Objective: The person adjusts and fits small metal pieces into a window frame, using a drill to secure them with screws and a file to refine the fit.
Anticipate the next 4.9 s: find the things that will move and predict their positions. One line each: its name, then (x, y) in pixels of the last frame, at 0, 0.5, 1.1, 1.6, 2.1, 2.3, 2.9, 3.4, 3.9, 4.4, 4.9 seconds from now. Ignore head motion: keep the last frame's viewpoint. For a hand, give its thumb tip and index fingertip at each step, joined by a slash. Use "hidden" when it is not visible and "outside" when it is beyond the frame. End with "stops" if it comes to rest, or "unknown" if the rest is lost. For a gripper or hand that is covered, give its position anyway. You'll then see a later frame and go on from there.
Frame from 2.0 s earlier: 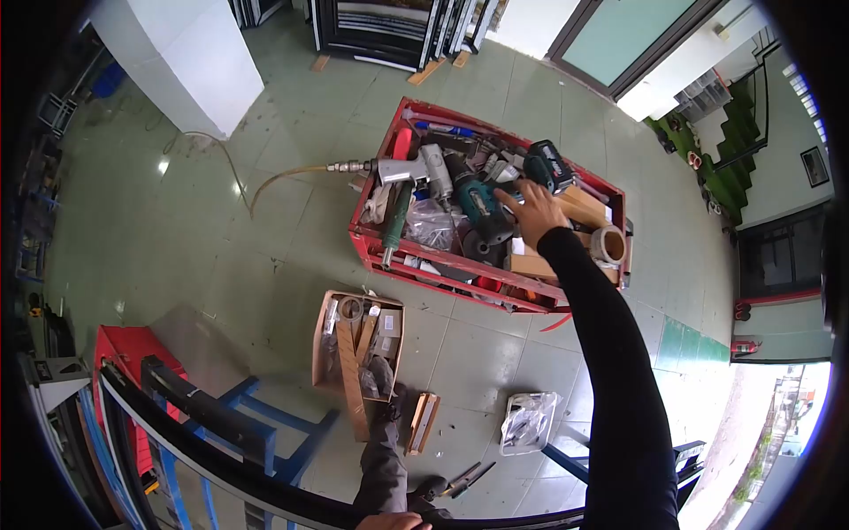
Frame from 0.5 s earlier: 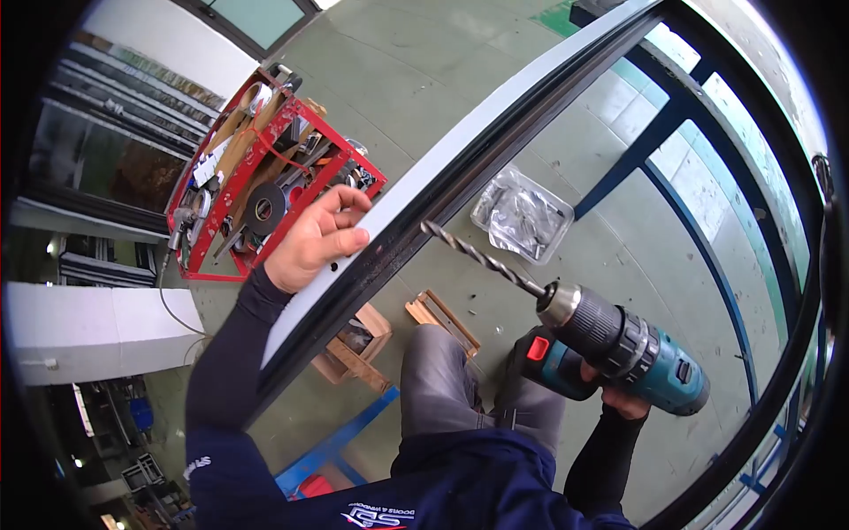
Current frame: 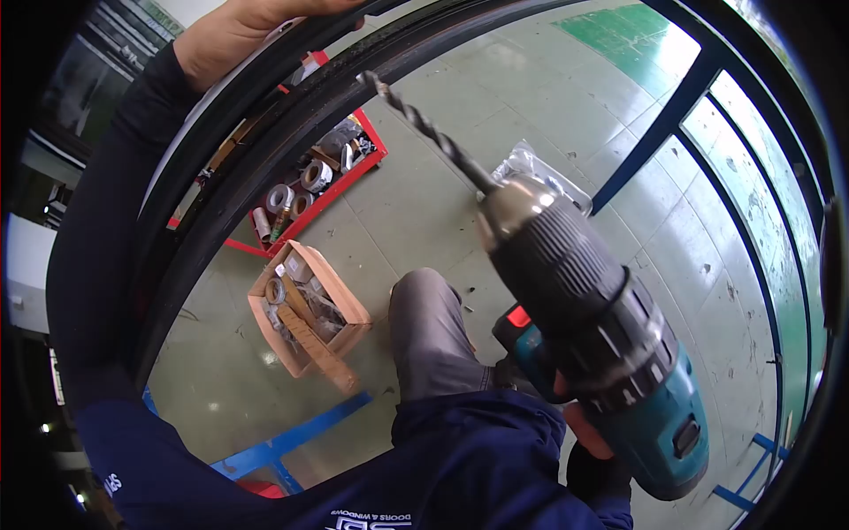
teal cordless drill: (604, 351) (549, 325) (543, 317) (526, 330) (529, 298) (530, 305) (514, 304) (513, 282) (490, 265) (498, 297) (531, 330)
left hand: outside (388, 29)/outside (427, 6)/(370, 16) (422, 16)/(362, 29) (416, 16)/(355, 30) (419, 20)/(360, 29) (429, 6)/(378, 26) outside (419, 0)/outside outside outside/(410, 16)
right hand: (589, 423)/(590, 359) (553, 404)/(568, 330) (518, 364)/(539, 280) (503, 376)/(532, 282) (490, 344)/(510, 259) (492, 358)/(517, 268) (490, 346)/(520, 260) (481, 331)/(511, 239) (466, 312)/(503, 209) (488, 342)/(515, 246) (523, 346)/(547, 282)

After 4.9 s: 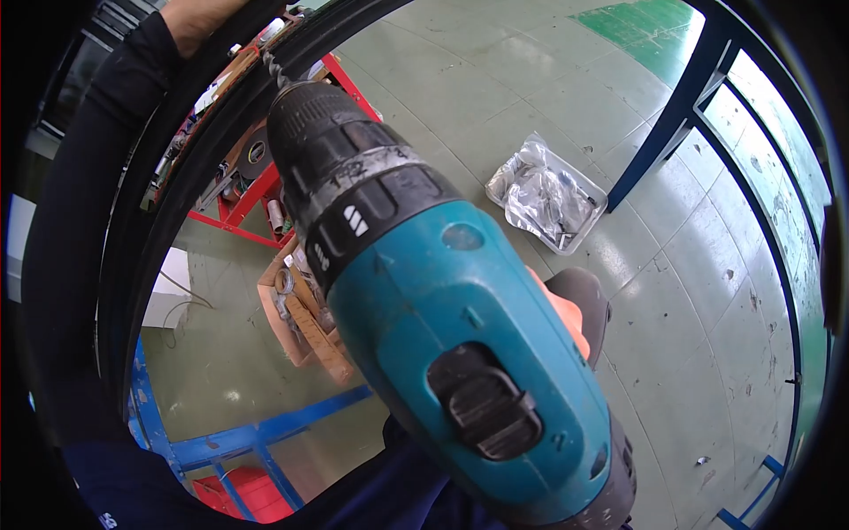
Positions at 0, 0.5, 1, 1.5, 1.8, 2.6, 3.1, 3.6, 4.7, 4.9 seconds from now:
teal cordless drill: (444, 318) (409, 316) (422, 299) (415, 285) (397, 293) (386, 260) (661, 348) (633, 350) (638, 326) (662, 298)
left hand: outside outside outside outside outside outside outside/(269, 5) (245, 40)/(240, 40) (167, 99)/(161, 95) (171, 106)/(164, 101)
right hand: (422, 335)/(443, 250) (392, 345)/(406, 240) (372, 332)/(389, 217) (363, 317)/(383, 209) (349, 316)/(375, 200) (343, 287)/(356, 195) (608, 357)/(631, 335) (610, 386)/(629, 376) (628, 350)/(638, 355) (662, 341)/(661, 332)

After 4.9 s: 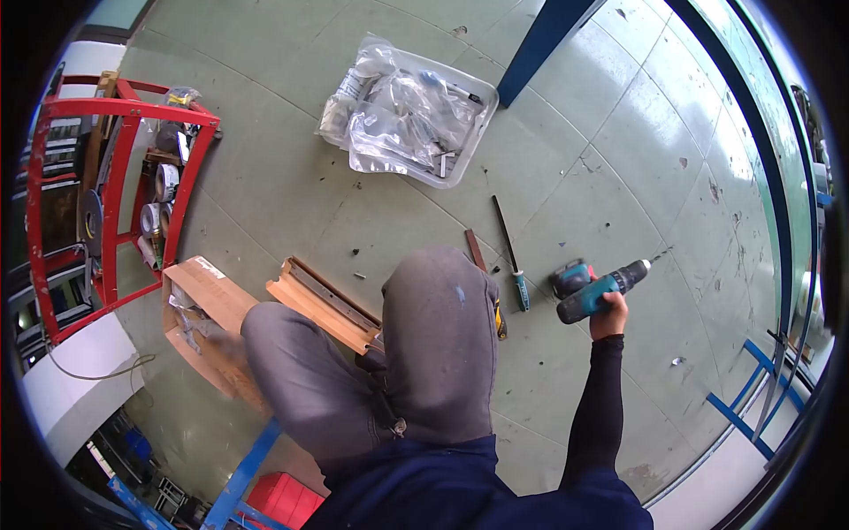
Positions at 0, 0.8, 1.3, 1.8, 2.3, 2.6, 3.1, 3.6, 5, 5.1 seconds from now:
teal cordless drill: (600, 291) (509, 502) stops
metal file with teal handle: (512, 257) (506, 245) (514, 409) hidden hidden hidden hidden hidden hidden hidden
right hand: (606, 293)/(604, 275) (511, 287)/(524, 276) (441, 515)/(450, 492) unknown

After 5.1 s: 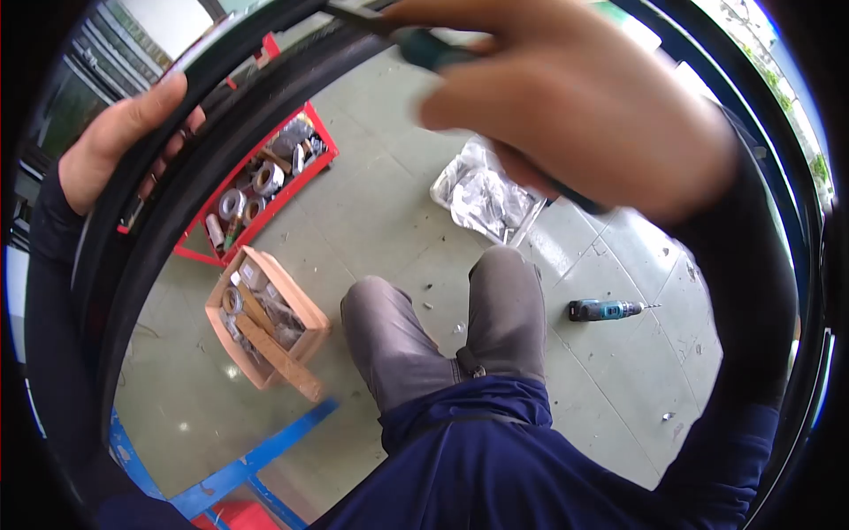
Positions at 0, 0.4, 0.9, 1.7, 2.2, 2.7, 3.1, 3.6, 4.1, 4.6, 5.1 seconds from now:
metal file with teal handle: (401, 37) (446, 52) (448, 62) (420, 45) (392, 37) (448, 62) (429, 41) (390, 130) (301, 82) (302, 68) (372, 88)
left hand: (178, 74)/(198, 120) (184, 73)/(198, 128) (179, 74)/(192, 128) (177, 75)/(191, 126) (180, 73)/(195, 122) (173, 79)/(192, 126) (177, 76)/(196, 125) (171, 54)/(184, 129) (182, 55)/(186, 128) (187, 56)/(187, 130) (180, 60)/(184, 134)
right hand: (455, 127)/(448, 129) (460, 109)/(435, 103) (473, 133)/(462, 107) (452, 124)/(434, 96) (423, 120)/(418, 109) (463, 147)/(447, 111) (479, 147)/(468, 109) (423, 237)/(396, 160) (402, 169)/(359, 117) (370, 143)/(332, 99) (431, 161)/(409, 99)

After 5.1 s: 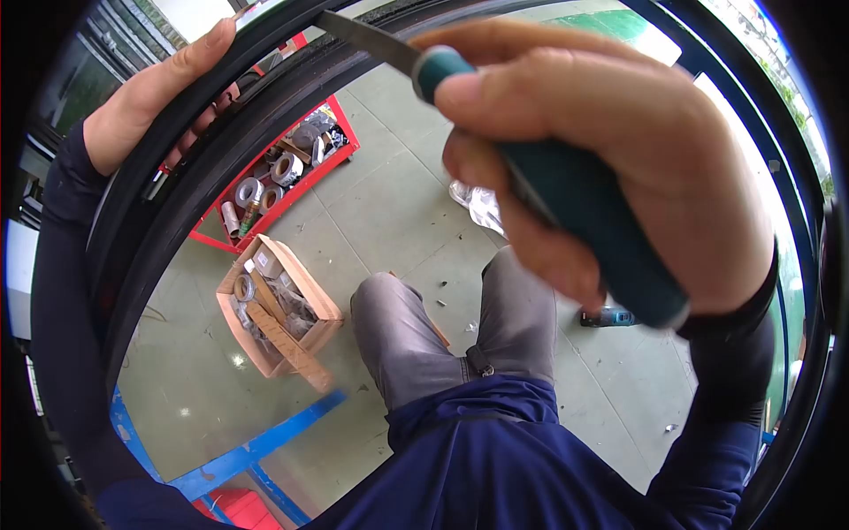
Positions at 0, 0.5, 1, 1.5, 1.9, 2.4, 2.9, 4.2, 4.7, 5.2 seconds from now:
metal file with teal handle: (427, 69) (387, 97) (399, 100) (435, 90) (393, 131) (449, 90) (420, 95) (419, 66) (427, 67) (439, 67)
left hand: (225, 29)/(219, 107) (212, 37)/(213, 103) (216, 39)/(214, 107) (214, 39)/(217, 103) (206, 44)/(215, 95) (204, 71)/(220, 94) (199, 93)/(221, 103) (205, 82)/(212, 101) (221, 70)/(218, 98) (223, 72)/(214, 101)
right hand: (481, 142)/(460, 83) (437, 136)/(435, 85) (450, 136)/(452, 88) (480, 131)/(434, 126) (392, 155)/(370, 113) (452, 130)/(440, 136) (424, 124)/(407, 126) (418, 123)/(405, 114) (469, 161)/(428, 117) (452, 70)/(415, 82)

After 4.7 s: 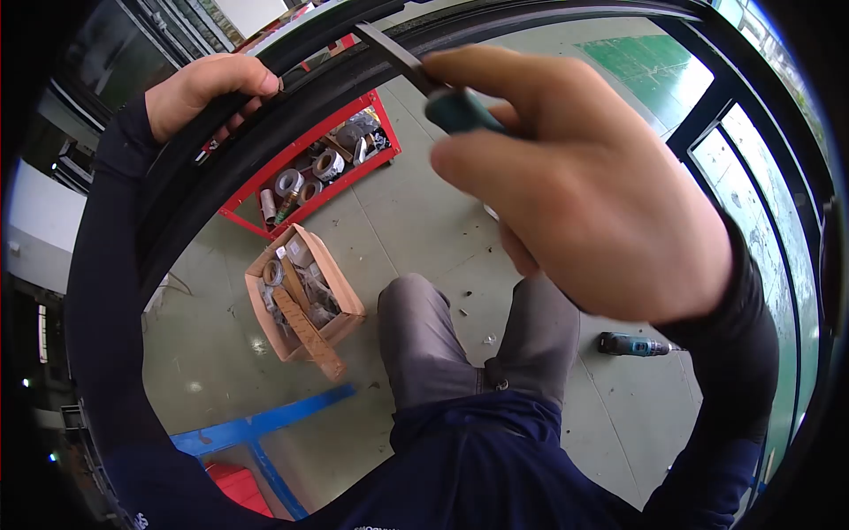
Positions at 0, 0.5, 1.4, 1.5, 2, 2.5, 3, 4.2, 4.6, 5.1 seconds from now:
metal file with teal handle: (438, 95) (441, 99) (428, 104) (376, 72) (470, 164) (433, 143) (424, 117) (464, 153) (377, 71) (439, 102)
left hand: (267, 77)/(264, 100) (269, 78)/(260, 102) (271, 86)/(259, 114) (268, 85)/(259, 111) (191, 135)/(161, 171) (207, 133)/(164, 176) (206, 130)/(165, 174) (206, 131)/(161, 175) (204, 128)/(165, 160) (205, 131)/(169, 159)
right hand: (469, 180)/(438, 140) (444, 106)/(427, 108) (436, 171)/(406, 155) (425, 160)/(389, 138) (489, 242)/(467, 146) (451, 221)/(427, 130) (433, 174)/(415, 131) (470, 186)/(452, 123) (435, 138)/(375, 38) (446, 152)/(421, 123)

